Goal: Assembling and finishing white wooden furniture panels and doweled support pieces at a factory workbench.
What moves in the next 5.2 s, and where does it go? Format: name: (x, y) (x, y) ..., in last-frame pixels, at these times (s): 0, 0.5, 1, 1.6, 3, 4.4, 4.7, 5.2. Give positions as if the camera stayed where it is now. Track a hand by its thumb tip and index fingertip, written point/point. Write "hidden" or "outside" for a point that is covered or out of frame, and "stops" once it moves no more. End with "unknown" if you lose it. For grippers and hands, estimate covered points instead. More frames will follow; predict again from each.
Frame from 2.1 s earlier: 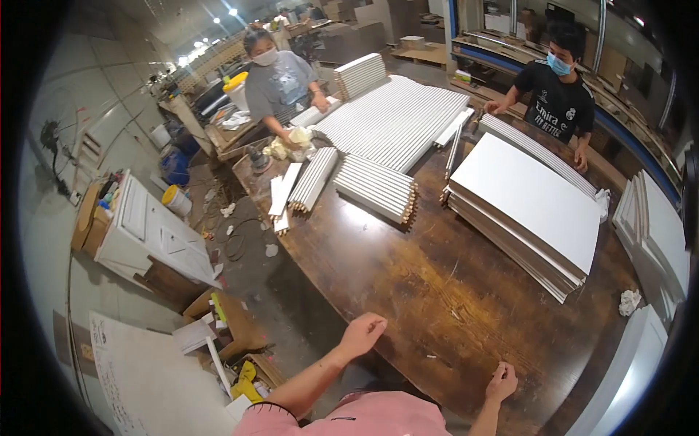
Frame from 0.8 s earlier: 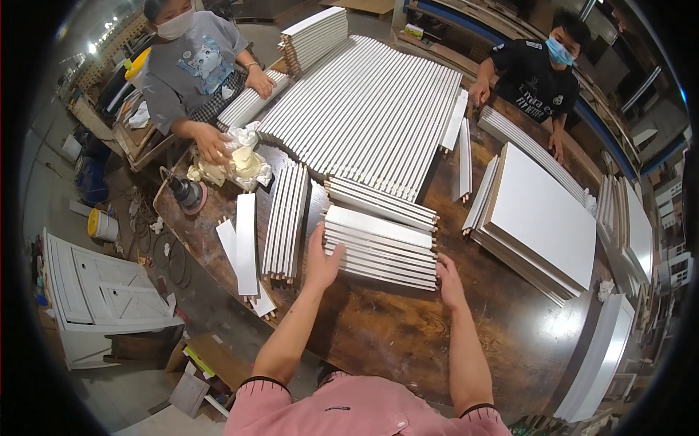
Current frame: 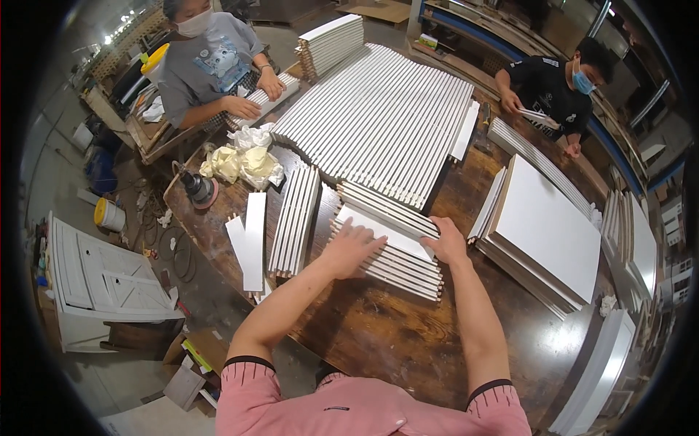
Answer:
bundle of short white doweled slats: (388, 259) (391, 318) (389, 315) (389, 315) (388, 315) (388, 308) (399, 307) (496, 305)
small bunch of short white doweled slats: (389, 210) (449, 283) (453, 289) (460, 297) (451, 292) hidden hidden hidden
left hand: (365, 275)/(385, 236) (372, 334)/(393, 299) (387, 278)/(404, 252) (378, 266)/(377, 262) (392, 341)/(412, 314) (356, 332)/(368, 307) (361, 329)/(372, 303) (469, 324)/(486, 301)
right hand: (424, 239)/(432, 218) (470, 322)/(483, 304) (459, 316)/(475, 302) (436, 296)/(441, 286) (462, 297)/(478, 285) (371, 297)/(392, 274) (383, 300)/(399, 274) (497, 301)/(509, 280)

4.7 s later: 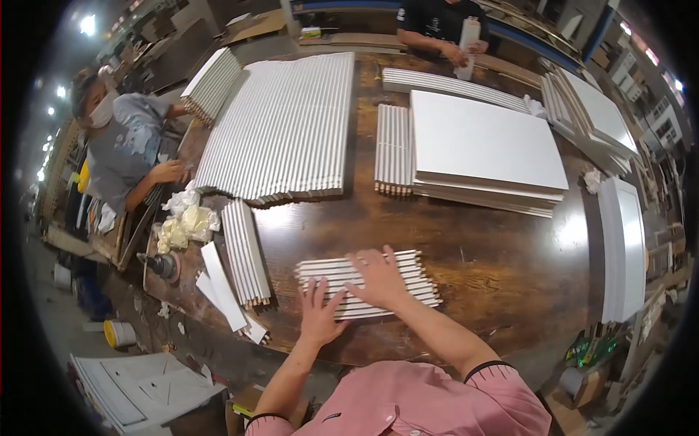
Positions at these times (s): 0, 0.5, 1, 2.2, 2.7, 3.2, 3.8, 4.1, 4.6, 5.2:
bundle of short white doweled slats: (367, 284) (469, 238) (473, 230) stops
bundle of long white slats: (337, 120) (337, 120) (337, 120) (334, 131) (378, 260) (454, 317) (471, 272) (473, 270) stops
left hand: (350, 319)/(344, 292) (452, 269)/(456, 239) (331, 270)/(322, 258) (329, 268)/(321, 258) (354, 290)/(350, 258) (401, 326)/(426, 291) (395, 296)/(389, 260) (394, 297)/(384, 264) (338, 303)/(325, 284) (335, 304)/(329, 291)
right hand: (349, 284)/(353, 255) (469, 235)/(471, 209) (338, 204)/(353, 174) (334, 202)/(358, 172) (416, 364)/(429, 325) (494, 347)/(510, 314) (503, 290)/(514, 261) (504, 291)/(516, 260) (415, 242)/(418, 218) (287, 193)/(297, 166)

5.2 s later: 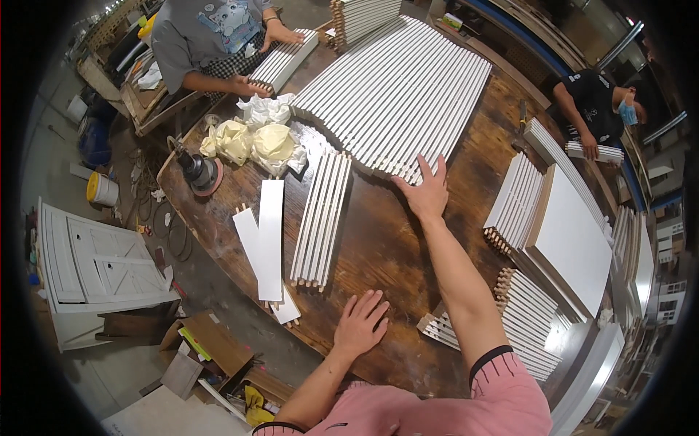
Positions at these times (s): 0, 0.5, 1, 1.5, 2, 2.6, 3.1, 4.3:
bundle of long white slats: (446, 118) (453, 118) (464, 164) (451, 325) (457, 385) (475, 377) (480, 364) (472, 361)
left hand: (385, 318)/(386, 302) (384, 319)/(384, 304) (386, 313)/(385, 298) (427, 248)/(450, 250) (419, 382)/(431, 349) (425, 371)/(416, 370) (436, 362)/(427, 360) (400, 352)/(402, 337)
right hand: (398, 178)/(421, 156) (415, 162)/(452, 147) (435, 221)/(464, 196) (455, 413)/(469, 375) (466, 421)/(488, 387) (490, 400)/(506, 381) (497, 392)/(513, 382) (458, 387)/(458, 386)

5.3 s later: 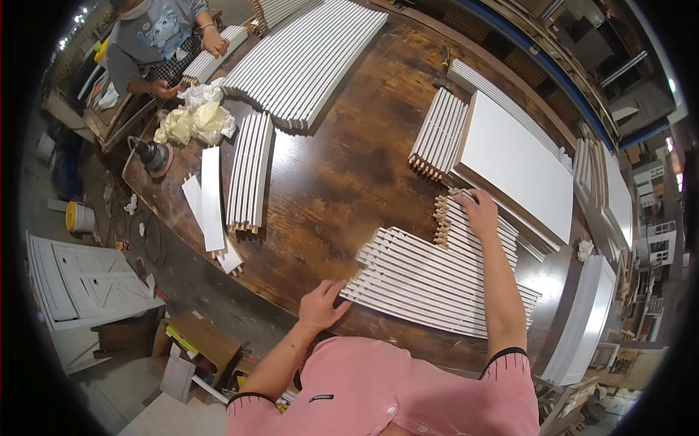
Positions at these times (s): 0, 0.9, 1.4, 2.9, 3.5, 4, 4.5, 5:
short white doweled slat: hidden (386, 260) (409, 285) (404, 330) (359, 296) (248, 347) (254, 321) (285, 257)
left hand: (349, 300)/(344, 281) (353, 268)/(351, 234) (422, 323)/(406, 257) (385, 317)/(376, 300) (357, 304)/(346, 286) (282, 325)/(258, 316) (282, 298)/(284, 290) (289, 282)/(283, 273)
right hand: (463, 197)/(469, 192) (446, 284)/(456, 278) (381, 281)/(399, 245) (374, 338)/(365, 306) (364, 316)/(375, 284) (321, 310)/(315, 293) (323, 304)/(320, 289) (327, 300)/(324, 287)

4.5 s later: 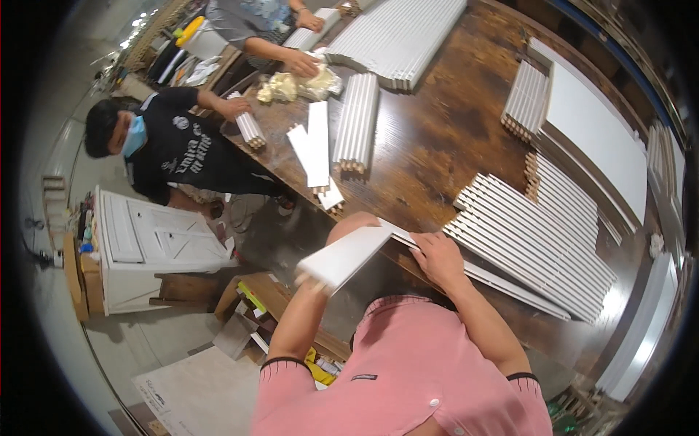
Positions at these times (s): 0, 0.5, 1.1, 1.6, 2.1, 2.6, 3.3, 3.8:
short white doweled slat: (343, 258) (384, 199) (371, 200) (343, 161) (345, 167) (335, 162) (354, 164) (379, 219)
left hand: (376, 237)/(380, 229) (385, 224)/(379, 216) (399, 215)/(387, 210) (352, 144)/(356, 151) (350, 148)/(355, 154) (358, 159)/(353, 161) (384, 188)/(370, 172) (400, 224)/(393, 216)

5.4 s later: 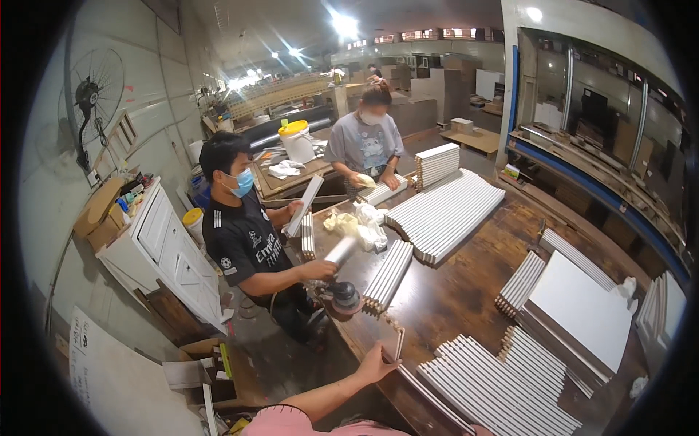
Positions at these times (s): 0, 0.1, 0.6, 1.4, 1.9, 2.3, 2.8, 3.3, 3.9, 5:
short white doweled slat: (390, 338) (402, 347) (386, 335) (406, 338) (417, 333) (413, 331) (415, 329) (414, 330) (406, 308) (376, 306)
long white grooved slat: (434, 401) (443, 409) (466, 424) (451, 416) (467, 426) (467, 422) (468, 428) (419, 376) hidden outside
large flat white panel: (582, 308) (582, 308) (582, 308) (574, 320) (574, 366) (525, 400) (496, 408) (495, 405) (470, 397) (496, 424)
left hand: (402, 360)/(388, 346) (412, 366)/(398, 354) (408, 362)/(398, 349) (414, 367)/(399, 353) (417, 367)/(403, 349) (412, 366)/(402, 350) (414, 367)/(405, 349) (413, 367)/(405, 348) (406, 370)/(405, 347) (378, 282)/(370, 261)
right hand: (464, 430)/(470, 424) outside/(480, 433) outside/(480, 431) (563, 356)/(569, 334) (627, 368)/(639, 342) (561, 416)/(569, 393) (532, 422)/(530, 402) (531, 421)/(534, 402) (512, 415)/(501, 394) (459, 395)/(460, 371)

